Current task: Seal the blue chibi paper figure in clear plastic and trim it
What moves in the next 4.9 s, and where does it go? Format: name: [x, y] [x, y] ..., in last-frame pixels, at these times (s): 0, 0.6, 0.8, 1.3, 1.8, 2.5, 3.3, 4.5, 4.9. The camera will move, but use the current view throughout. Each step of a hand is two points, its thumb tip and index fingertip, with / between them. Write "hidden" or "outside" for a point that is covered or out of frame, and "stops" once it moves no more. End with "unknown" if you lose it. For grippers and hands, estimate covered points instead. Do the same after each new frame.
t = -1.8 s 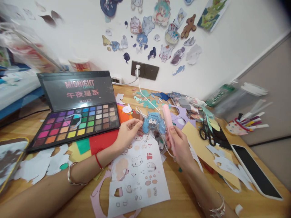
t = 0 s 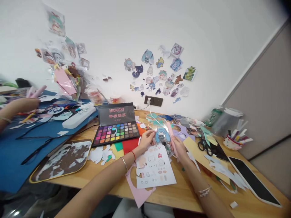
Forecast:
blue chibi paper figure in clear plastic: [162, 136] [162, 137] [162, 137] [162, 135] [161, 136] [158, 130] stops

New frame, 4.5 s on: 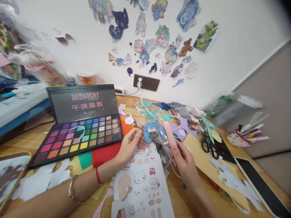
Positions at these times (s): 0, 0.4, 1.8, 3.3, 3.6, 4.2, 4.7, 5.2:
blue chibi paper figure in clear plastic: [153, 131] [152, 131] [150, 141] [146, 154] [142, 157] [140, 159] [143, 154] [156, 139]
pink corded heat sealer: [171, 142] [170, 142] [181, 143] [166, 149] [162, 151] [159, 151] [163, 148] [175, 141]
left hand: [143, 131]/[143, 136] [142, 130]/[142, 135] [142, 131]/[142, 137] [150, 131]/[149, 135] [151, 136]/[149, 140] [151, 136]/[145, 142] [149, 131]/[149, 135] [144, 138]/[150, 126]
right hand: [172, 145]/[171, 149] [172, 144]/[167, 148] [183, 144]/[181, 155] [169, 151]/[167, 157] [164, 154]/[164, 162] [163, 154]/[165, 164] [166, 152]/[166, 159] [178, 144]/[177, 152]

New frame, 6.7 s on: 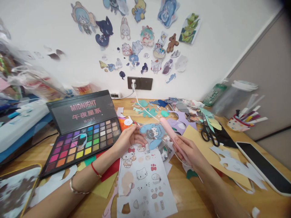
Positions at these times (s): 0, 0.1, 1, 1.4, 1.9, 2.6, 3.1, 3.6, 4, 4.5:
blue chibi paper figure in clear plastic: [153, 134] [153, 134] [149, 134] [149, 133] [144, 128] [145, 137] [133, 148] [135, 153] [135, 155] [142, 141]
pink corded heat sealer: [171, 134] [171, 134] [170, 138] [169, 136] [181, 134] [177, 136] [169, 161] [161, 168] [161, 169] [165, 161]
left hand: [139, 124]/[144, 129] [140, 125]/[144, 131] [146, 130]/[145, 137] [145, 129]/[144, 136] [138, 125]/[139, 130] [144, 130]/[140, 137] [138, 137]/[137, 139] [140, 144]/[139, 144] [140, 147]/[140, 148] [130, 115]/[139, 133]
right hand: [174, 136]/[172, 143] [174, 136]/[172, 143] [171, 138]/[170, 147] [171, 138]/[167, 138] [184, 132]/[173, 136] [179, 136]/[172, 142] [175, 163]/[170, 162] [166, 169]/[165, 170] [165, 170]/[167, 172] [169, 163]/[168, 164]

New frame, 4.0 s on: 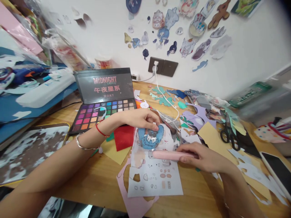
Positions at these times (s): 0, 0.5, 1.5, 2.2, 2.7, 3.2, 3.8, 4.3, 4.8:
blue chibi paper figure in clear plastic: [151, 136] [161, 126] [174, 105] [172, 106] [167, 109] [161, 98] [165, 107] [166, 109] [165, 111]
pink corded heat sealer: [173, 156] [179, 149] [177, 132] [177, 133] [174, 134] [183, 127] [187, 130] stops
left hand: [159, 130]/[157, 131] [155, 95]/[161, 117] [168, 122]/[167, 121] [168, 121]/[167, 121] [162, 108]/[161, 109] [157, 100]/[156, 102] [166, 113]/[161, 115] [166, 114]/[161, 116] [162, 106]/[159, 99]
right hand: [179, 157]/[178, 160] [185, 152]/[181, 153] [181, 138]/[178, 136] [180, 138]/[177, 138] [179, 140]/[178, 137] [185, 134]/[181, 133] [187, 130]/[181, 135] [189, 130]/[185, 137] [189, 134]/[186, 133]

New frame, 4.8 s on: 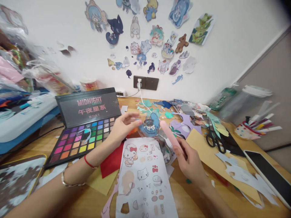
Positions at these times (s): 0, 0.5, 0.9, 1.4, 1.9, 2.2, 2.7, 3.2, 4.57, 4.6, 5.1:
blue chibi paper figure in clear plastic: [149, 125] [145, 136] [148, 135] [155, 121] [154, 120] [152, 120] [151, 119] [150, 124] [143, 144] stops
pink corded heat sealer: [172, 139] [161, 149] [159, 150] [177, 139] [177, 141] [183, 140] [175, 143] [174, 142] [165, 142] [165, 143] [170, 141]
left hand: [144, 122]/[141, 115] [148, 147]/[156, 144] [147, 147]/[154, 147] [147, 124]/[145, 112] [148, 126]/[150, 129] [147, 124]/[145, 130] [146, 123]/[144, 129] [139, 114]/[142, 110] [144, 130]/[147, 130] [144, 130]/[147, 130] [145, 132]/[145, 128]
right hand: [174, 146]/[172, 144] [168, 156]/[166, 147] [168, 158]/[167, 149] [179, 144]/[175, 147] [178, 142]/[172, 149] [187, 140]/[174, 141] [176, 142]/[171, 149] [175, 143]/[172, 149] [169, 147]/[169, 155] [169, 146]/[169, 155] [173, 142]/[170, 150]

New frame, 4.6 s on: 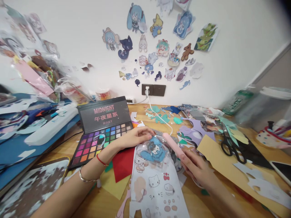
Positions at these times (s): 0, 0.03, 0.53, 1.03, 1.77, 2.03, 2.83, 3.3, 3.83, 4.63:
blue chibi paper figure in clear plastic: [153, 150] [153, 150] [155, 149] [163, 157] [167, 163] [169, 163] [166, 175] [165, 178] [165, 182] [166, 172]
pink corded heat sealer: [176, 149] [176, 149] [181, 147] [196, 145] [192, 146] [191, 145] [183, 146] [180, 146] [179, 146] [184, 142]
left hand: [154, 136]/[156, 136] [154, 137]/[156, 136] [154, 138]/[155, 134] [164, 147]/[162, 142] [162, 148]/[168, 145] [163, 152]/[167, 146] [164, 161]/[171, 160] [165, 163]/[172, 163] [164, 166]/[169, 167] [167, 156]/[169, 156]
right hand: [179, 153]/[180, 162] [179, 153]/[180, 163] [183, 149]/[181, 157] [180, 152]/[181, 145] [178, 153]/[182, 147] [177, 152]/[180, 146] [177, 161]/[177, 155] [175, 165]/[174, 154] [174, 166]/[175, 155] [176, 160]/[179, 152]

